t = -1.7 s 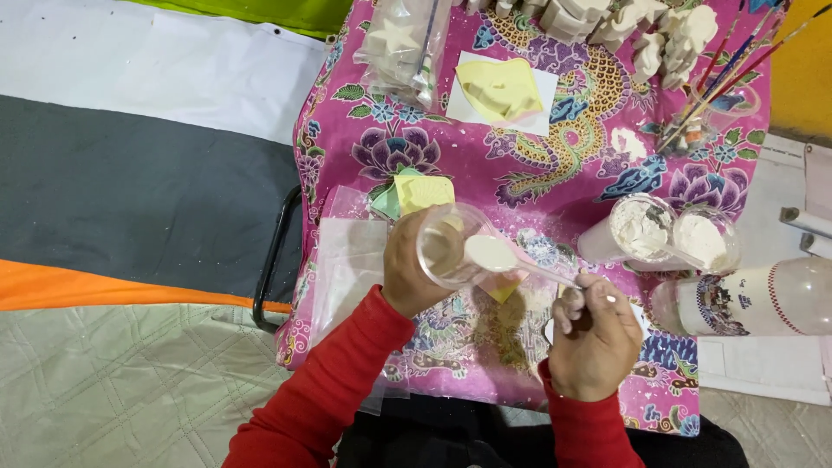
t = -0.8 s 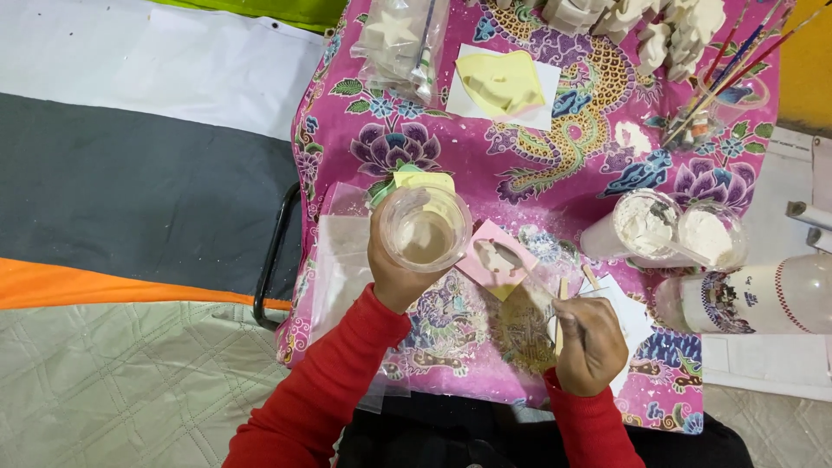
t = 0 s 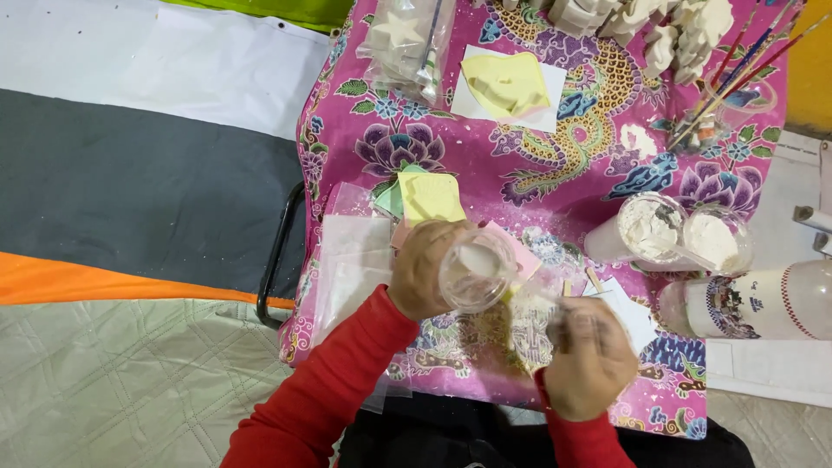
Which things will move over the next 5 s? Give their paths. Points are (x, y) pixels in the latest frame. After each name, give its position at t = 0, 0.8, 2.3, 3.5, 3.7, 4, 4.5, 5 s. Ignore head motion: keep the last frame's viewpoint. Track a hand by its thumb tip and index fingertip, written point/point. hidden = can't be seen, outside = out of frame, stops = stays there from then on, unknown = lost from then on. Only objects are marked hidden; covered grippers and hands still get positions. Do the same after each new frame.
clear plastic mixing cup: (473, 270) (480, 265) (445, 239) (487, 268) (474, 256) (444, 235) stops
clear plastic spoon: (534, 296) (512, 285) (542, 270) (514, 284) (520, 273) (554, 271) (539, 275) (532, 278)
left hand: (490, 279)/(461, 235) (500, 291)/(466, 240) (477, 262)/(421, 207) (503, 289)/(477, 243) (495, 273)/(456, 227) (479, 253)/(420, 202) (475, 252)/(417, 202) (478, 258)/(420, 204)
right hand: (579, 314)/(566, 308) (557, 294)/(546, 287) (594, 292)/(587, 286) (551, 291)/(537, 285) (588, 292)/(577, 286) (623, 298)/(615, 294) (587, 298)/(577, 290) (578, 300)/(562, 293)

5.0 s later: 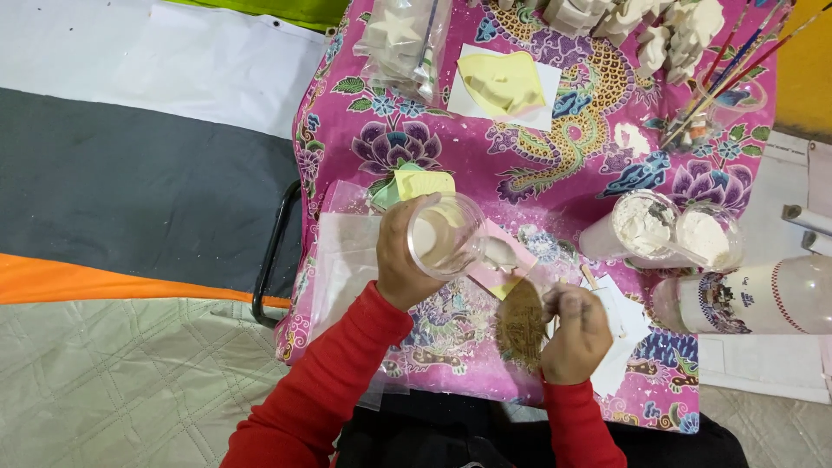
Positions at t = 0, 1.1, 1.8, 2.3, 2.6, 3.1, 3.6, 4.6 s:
clear plastic mixing cup: (443, 235) (469, 277) (474, 277) (476, 280) (474, 278) (485, 273) (505, 256) (491, 244)
clear plastic spoon: (529, 276) (475, 285) (485, 287) (491, 285) (473, 295) (495, 277) (523, 261) (521, 262)
left hand: (476, 256)/(419, 201) (483, 273)/(463, 247) (486, 285)/(463, 248) (490, 285)/(466, 250) (482, 288)/(465, 247) (501, 292)/(484, 233) (520, 285)/(506, 215) (511, 250)/(525, 241)
right hand: (574, 297)/(558, 290) (488, 301)/(468, 299) (502, 313)/(487, 301) (510, 312)/(503, 302) (496, 308)/(477, 311) (501, 304)/(506, 294) (539, 270)/(535, 268) (543, 264)/(533, 259)

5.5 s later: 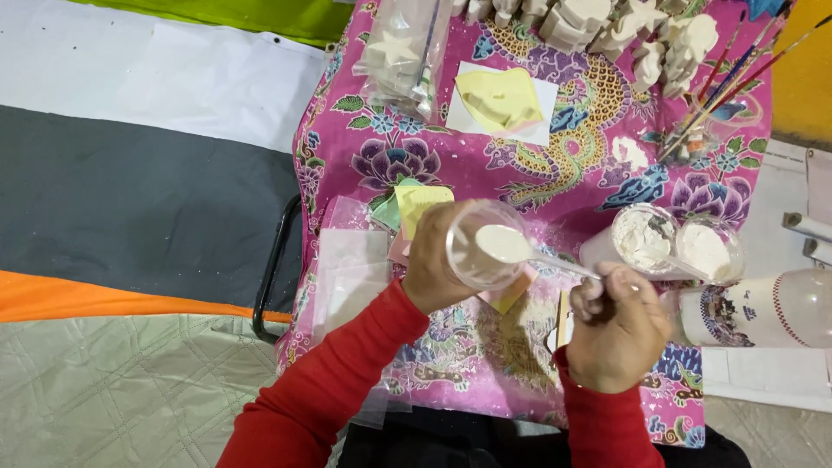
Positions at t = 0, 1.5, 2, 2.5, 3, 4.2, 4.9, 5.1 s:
clear plastic mixing cup: (485, 244) (444, 218) (463, 233) (492, 281) (487, 273) (435, 216) stops
clear plastic spoon: (538, 257) (530, 289) (592, 281) (495, 286) (508, 288) (553, 284) (532, 281) (538, 283)
left hand: (510, 275)/(466, 208) (475, 248)/(417, 181) (489, 256)/(438, 196) (498, 292)/(487, 250) (504, 277)/(512, 260) (477, 246)/(405, 182) (474, 238)/(404, 183) (476, 239)/(405, 183)
right hand: (615, 272)/(609, 271) (559, 310)/(550, 307) (656, 317)/(643, 315) (487, 307)/(477, 299) (536, 287)/(517, 282) (616, 310)/(612, 310) (583, 296)/(574, 292) (590, 301)/(582, 297)

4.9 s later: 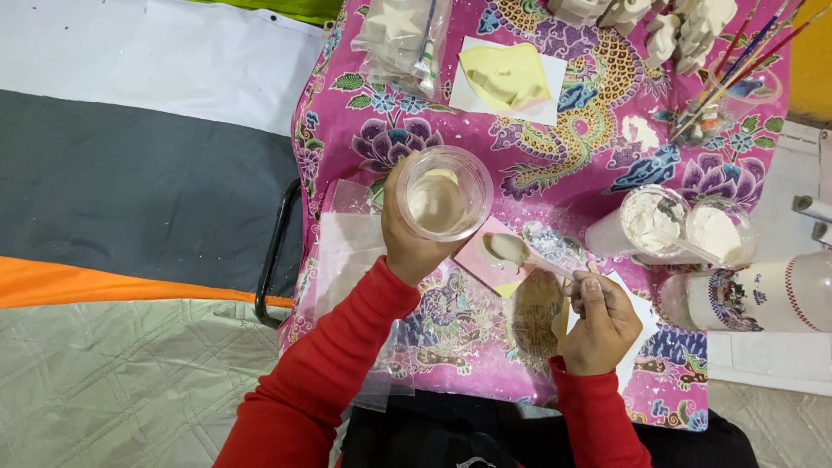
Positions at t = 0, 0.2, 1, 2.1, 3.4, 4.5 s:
clear plastic spoon: (538, 263) (545, 265) (557, 279) (526, 269) (545, 285) (542, 281)
right hand: (591, 278)/(582, 273) (598, 283)/(589, 279) (611, 302)/(602, 295) (550, 280)/(542, 275) (573, 304)/(567, 299) (571, 301)/(565, 297)

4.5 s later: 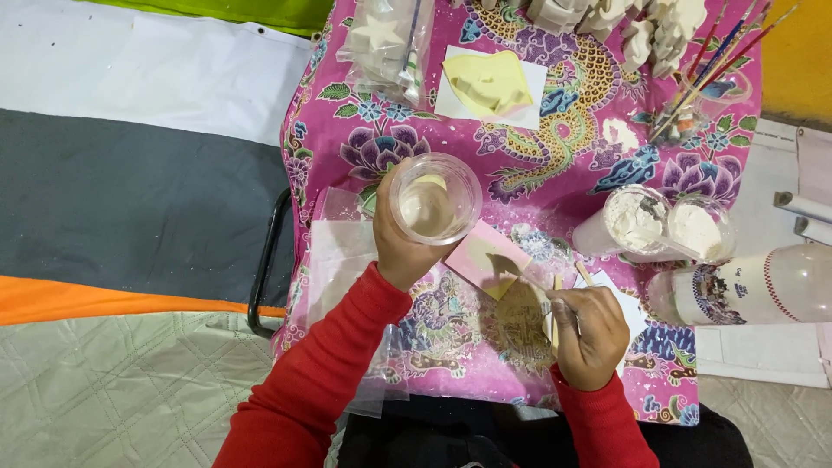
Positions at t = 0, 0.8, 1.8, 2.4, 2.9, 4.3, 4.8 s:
clear plastic mixing cup: (433, 200) (464, 220) (536, 249) (569, 212) (562, 216) (553, 218) (553, 218)
clear plastic spoon: (529, 281) (477, 223) (539, 275) (565, 231) (563, 235) hidden hidden
left hand: (468, 227)/(402, 166) (495, 248)/(441, 178) (477, 310)/(496, 196) (480, 227)/(473, 191) (480, 223)/(474, 198) (460, 250)/(464, 231) (457, 255)/(465, 232)
right hand: (557, 299)/(552, 296) (525, 248)/(538, 201) (550, 289)/(558, 282) (580, 244)/(585, 243) (572, 247)/(578, 241) (514, 293)/(526, 270) (513, 292)/(523, 264)

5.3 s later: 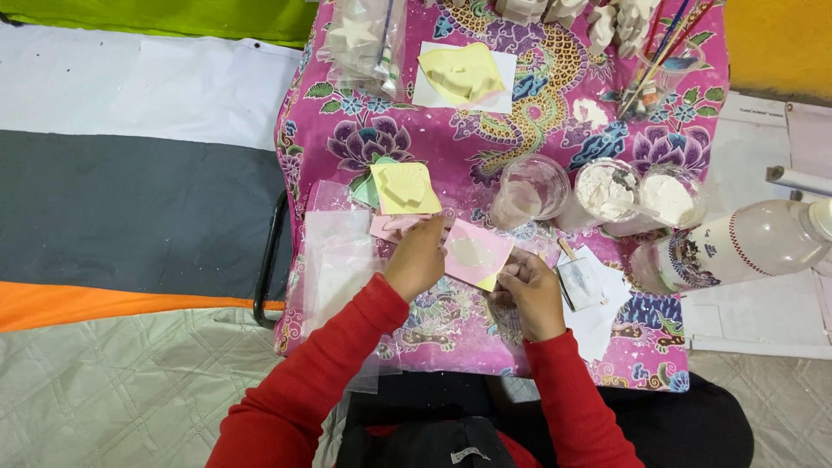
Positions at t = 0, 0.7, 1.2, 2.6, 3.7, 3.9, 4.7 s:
left hand: (443, 252)/(448, 228) (442, 263)/(444, 232) (439, 265)/(441, 230) (432, 269)/(428, 234) (445, 272)/(447, 245) (444, 268)/(447, 241) (447, 268)/(442, 247)

